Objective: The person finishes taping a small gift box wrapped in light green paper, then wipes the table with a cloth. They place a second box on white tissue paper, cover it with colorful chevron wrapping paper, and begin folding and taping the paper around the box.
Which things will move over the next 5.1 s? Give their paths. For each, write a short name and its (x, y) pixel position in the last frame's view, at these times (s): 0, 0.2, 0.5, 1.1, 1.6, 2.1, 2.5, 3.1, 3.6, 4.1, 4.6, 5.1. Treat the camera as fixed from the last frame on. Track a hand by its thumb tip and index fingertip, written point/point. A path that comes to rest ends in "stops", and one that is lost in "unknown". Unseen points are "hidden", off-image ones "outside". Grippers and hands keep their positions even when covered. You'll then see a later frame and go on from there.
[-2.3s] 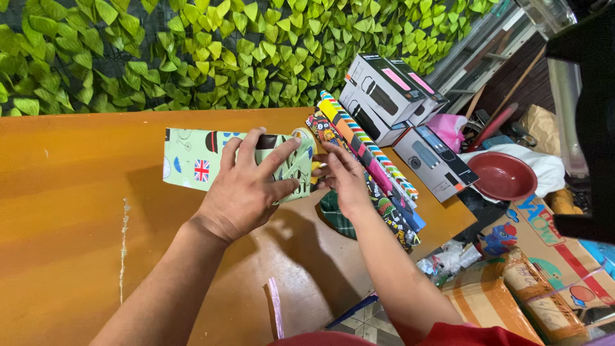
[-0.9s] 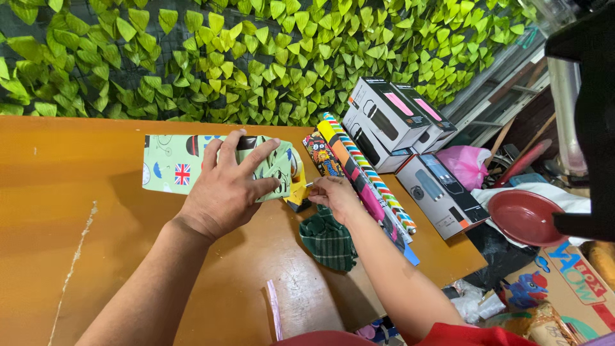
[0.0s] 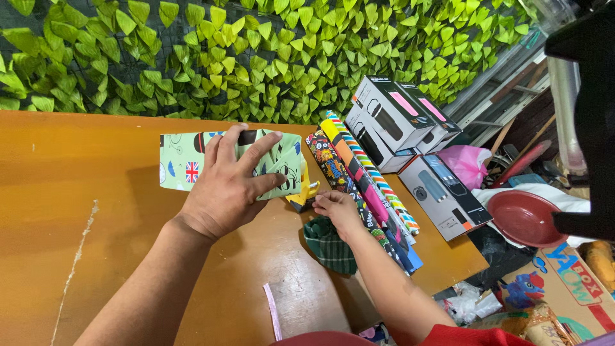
gift box wrapped in light green patterned paper: (231, 163) (238, 164) (250, 169) (248, 166) (245, 162) (246, 160) (251, 165) (258, 159) (247, 152) (239, 164) stops
left hand: (267, 199)/(281, 183) (271, 204)/(286, 184) (283, 209)/(310, 187) (288, 208)/(314, 191) (284, 210)/(314, 195) (284, 211)/(320, 199) (284, 208)/(321, 173) (301, 209)/(280, 156) (277, 205)/(286, 172) (314, 205)/(296, 185) (310, 198)/(299, 189) (310, 199)/(299, 187)
right hand: (318, 195)/(315, 196) (336, 191)/(332, 192) (325, 193)/(323, 194) (318, 201)/(317, 199) (309, 205)/(314, 203) (308, 201)/(322, 167) (311, 202)/(316, 160) (296, 201)/(306, 171) (323, 172)/(317, 176) (308, 176)/(308, 182) (321, 188)/(318, 191) (318, 198)/(316, 201)

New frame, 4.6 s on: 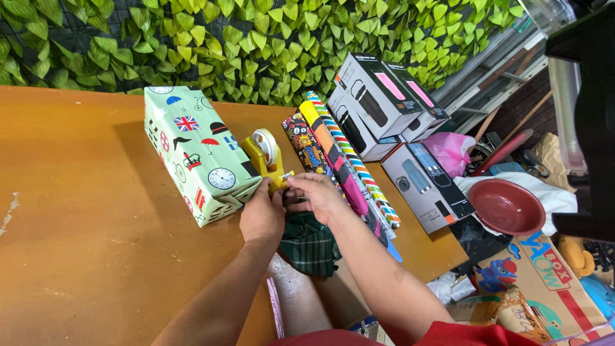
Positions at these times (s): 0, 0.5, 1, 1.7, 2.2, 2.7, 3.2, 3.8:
gift box wrapped in light green patterned paper: (199, 154) (199, 154) (199, 154) (199, 154) (201, 149) (209, 151) (213, 154) (205, 151)
left hand: (279, 191)/(269, 181) (279, 192)/(269, 179) (301, 197)/(298, 196) (274, 194)/(272, 196) (216, 237)/(210, 166) (229, 201)/(249, 150) (235, 207)/(256, 157) (236, 207)/(259, 166)
right hand: (293, 180)/(290, 183) (290, 190)/(288, 193) (304, 202)/(300, 203) (281, 198)/(280, 197) (265, 191)/(261, 187) (285, 173)/(275, 168) (277, 175)/(270, 174) (268, 177)/(268, 181)

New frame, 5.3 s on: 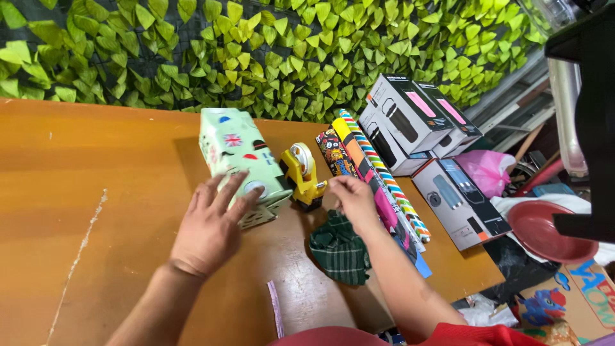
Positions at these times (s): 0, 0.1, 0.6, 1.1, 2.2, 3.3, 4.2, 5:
gift box wrapped in light green patterned paper: (240, 163) (234, 165) (234, 165) (234, 165) (234, 165) (234, 165) (247, 158) (259, 167)
left hand: (232, 217)/(259, 187) (284, 222)/(288, 204) (310, 196)/(302, 188) (312, 197)/(304, 187) (303, 219)/(304, 227) (282, 225)/(278, 224) (251, 216)/(257, 166) (271, 217)/(284, 169)
right hand: (331, 183)/(327, 183) (334, 179)/(327, 182) (312, 176)/(310, 179) (319, 190)/(315, 194) (315, 216)/(305, 211) (292, 219)/(291, 221) (315, 182)/(309, 186) (309, 185)/(306, 182)

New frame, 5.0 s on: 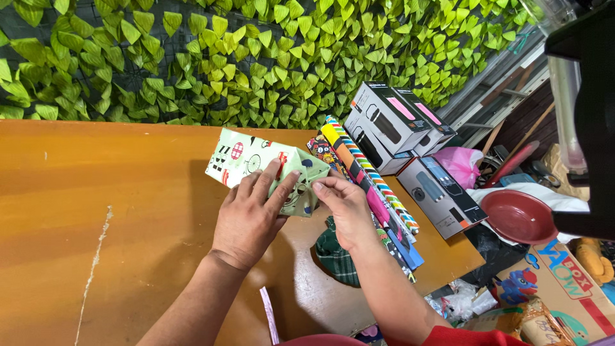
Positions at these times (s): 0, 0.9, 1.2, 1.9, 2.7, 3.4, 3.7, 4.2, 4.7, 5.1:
left hand: (283, 219)/(297, 171) (284, 222)/(298, 177) (284, 222)/(298, 177) (278, 216)/(281, 163) (281, 218)/(286, 166) (280, 217)/(297, 164) (284, 219)/(294, 168) (274, 213)/(296, 167) (276, 216)/(292, 172) (271, 223)/(293, 174)
right hand: (317, 185)/(313, 183) (322, 178)/(319, 177) (322, 174)/(317, 175) (321, 193)/(316, 194) (313, 194)/(310, 190) (309, 193)/(310, 188) (313, 188)/(315, 181) (310, 194)/(337, 160) (317, 187)/(318, 170) (323, 179)/(316, 172)

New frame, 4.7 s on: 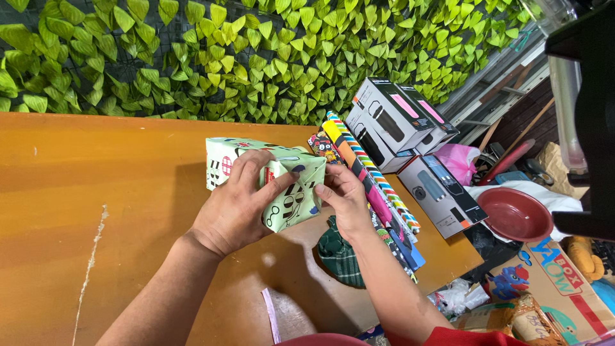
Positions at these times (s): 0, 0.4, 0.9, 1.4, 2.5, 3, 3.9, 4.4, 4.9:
gift box wrapped in light green patterned paper: (266, 179) (264, 181) (253, 183) (248, 177) (254, 204) (246, 217) (236, 231) (231, 240) (205, 212)
left hand: (278, 216)/(295, 173) (272, 223)/(296, 175) (268, 227)/(294, 180) (239, 229)/(241, 162) (224, 212)/(208, 209) (172, 194)/(162, 191) (158, 210)/(153, 207) (145, 226)/(138, 207) (220, 214)/(206, 179)
right hand: (318, 187)/(319, 170) (324, 179)/(317, 172) (324, 175)/(312, 169) (295, 201)/(300, 192) (294, 208)/(292, 175) (316, 205)/(319, 178) (311, 192)/(292, 190) (293, 199)/(271, 189) (224, 214)/(220, 184)

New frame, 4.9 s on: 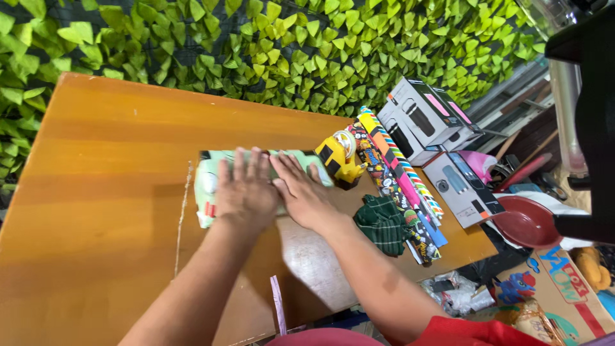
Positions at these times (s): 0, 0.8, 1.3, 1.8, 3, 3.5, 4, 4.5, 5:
gift box wrapped in light green patterned paper: (259, 183) (268, 185) (278, 199) (278, 199) (61, 249) outside outside outside outside
left hand: (277, 183)/(266, 152) (228, 166)/(203, 160) (275, 176)/(263, 150) (270, 175)/(241, 139) outside outside outside outside outside
right hand: (278, 185)/(276, 158) (328, 165)/(313, 166) (320, 178)/(316, 160) (318, 172)/(321, 146) (181, 235)/(188, 191) outside outside outside outside

